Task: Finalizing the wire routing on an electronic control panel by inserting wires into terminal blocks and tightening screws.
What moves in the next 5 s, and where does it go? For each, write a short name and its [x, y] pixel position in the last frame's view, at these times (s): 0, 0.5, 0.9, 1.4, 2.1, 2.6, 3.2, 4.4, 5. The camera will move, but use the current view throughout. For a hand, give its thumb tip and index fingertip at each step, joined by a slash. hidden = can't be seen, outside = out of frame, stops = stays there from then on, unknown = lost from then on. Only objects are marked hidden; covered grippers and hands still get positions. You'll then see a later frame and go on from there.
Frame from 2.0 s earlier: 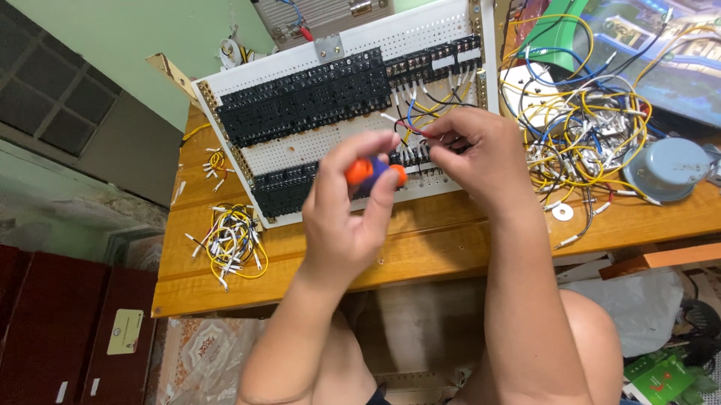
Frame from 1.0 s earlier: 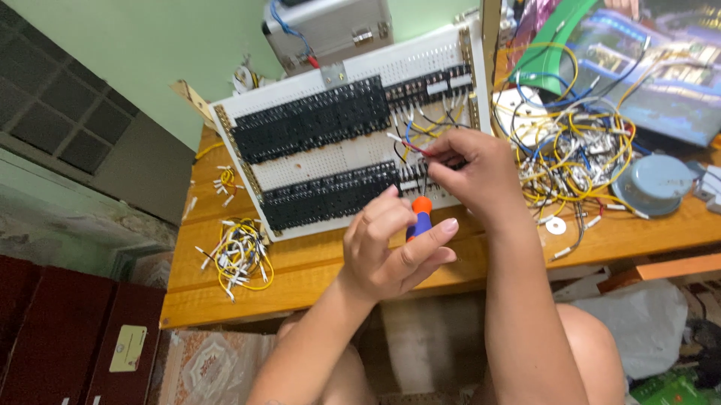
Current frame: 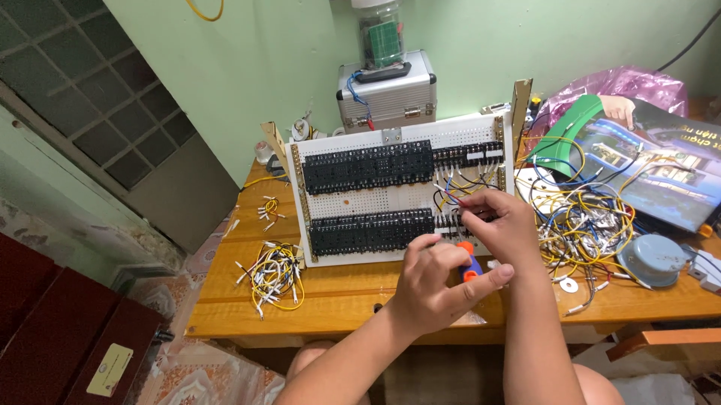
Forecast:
orange and blue screwdriver: [467, 258] [469, 265] [462, 259] [463, 271] [437, 276] [437, 241] [442, 241] stops
short red wire with white ferrules: [461, 204] [454, 204] [460, 196] [458, 195] [462, 196] [460, 202] [458, 192] [480, 182] [476, 178]
left hand: [480, 270]/[506, 271] [490, 304]/[518, 296] [485, 290]/[512, 296] [481, 284]/[509, 284] [462, 294]/[469, 290] [454, 237]/[451, 197] [456, 240]/[452, 195] [456, 241]/[461, 202] [455, 245]/[458, 201]
right hand: [469, 215]/[461, 207] [457, 209]/[458, 205] [458, 202]/[459, 204] [459, 200]/[458, 202] [461, 203]/[461, 199] [457, 205]/[461, 209] [461, 188]/[459, 185] [481, 178]/[472, 181] [476, 175]/[472, 178]

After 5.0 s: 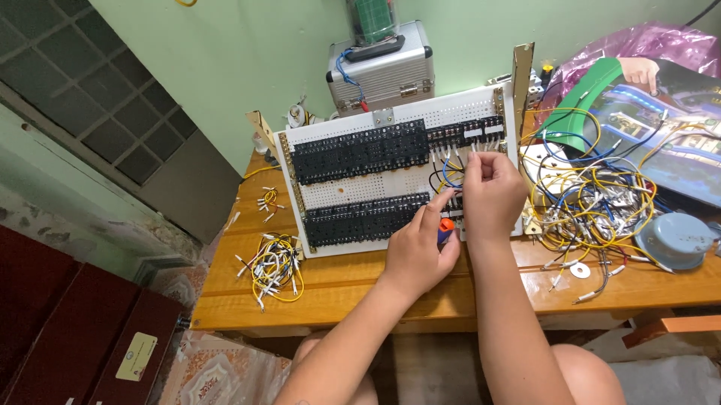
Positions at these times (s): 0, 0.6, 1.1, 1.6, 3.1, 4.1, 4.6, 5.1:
orange and blue screwdriver: [444, 234] [444, 238] [412, 236] [413, 242] [418, 250] [419, 273] [394, 192] [464, 140]
left hand: [453, 235]/[454, 188] [452, 237]/[455, 190] [438, 227]/[428, 194] [439, 229]/[428, 205] [434, 224]/[434, 208] [443, 256]/[448, 237] [395, 201]/[378, 175] [467, 147]/[466, 113]

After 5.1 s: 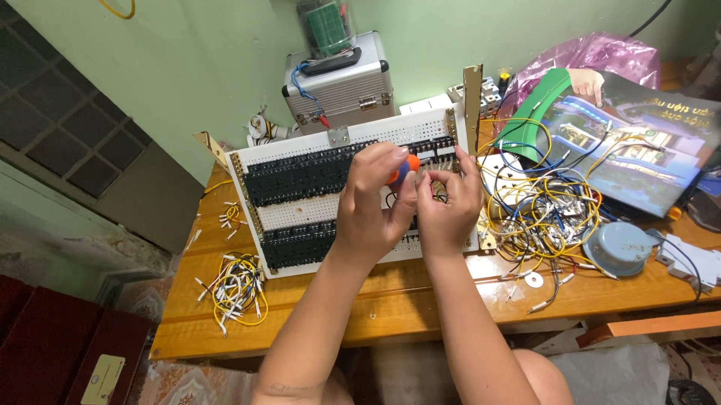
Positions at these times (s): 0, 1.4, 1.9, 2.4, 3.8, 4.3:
orange and blue screwdriver: [404, 170] [429, 182] [427, 176] [426, 172] stops
left hand: [410, 175]/[403, 146] [440, 192]/[457, 180] [439, 184]/[462, 166] [447, 188]/[459, 165] [447, 182]/[461, 168] [451, 181]/[461, 162]
right hand: [429, 174]/[429, 177] [443, 173]/[472, 153] [427, 174]/[449, 159] [427, 175]/[452, 159] [430, 179]/[443, 175] [434, 176]/[438, 182]

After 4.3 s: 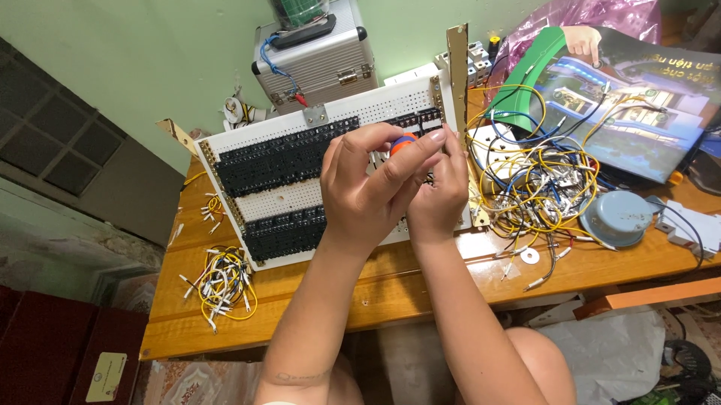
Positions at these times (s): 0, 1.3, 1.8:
orange and blue screwdriver: [403, 146] [400, 155] [403, 168]
left hand: [430, 157]/[439, 134] [428, 183]/[435, 148] [423, 190]/[434, 162]
right hand: [418, 152]/[422, 159] [423, 150]/[427, 134] [408, 147]/[438, 132]

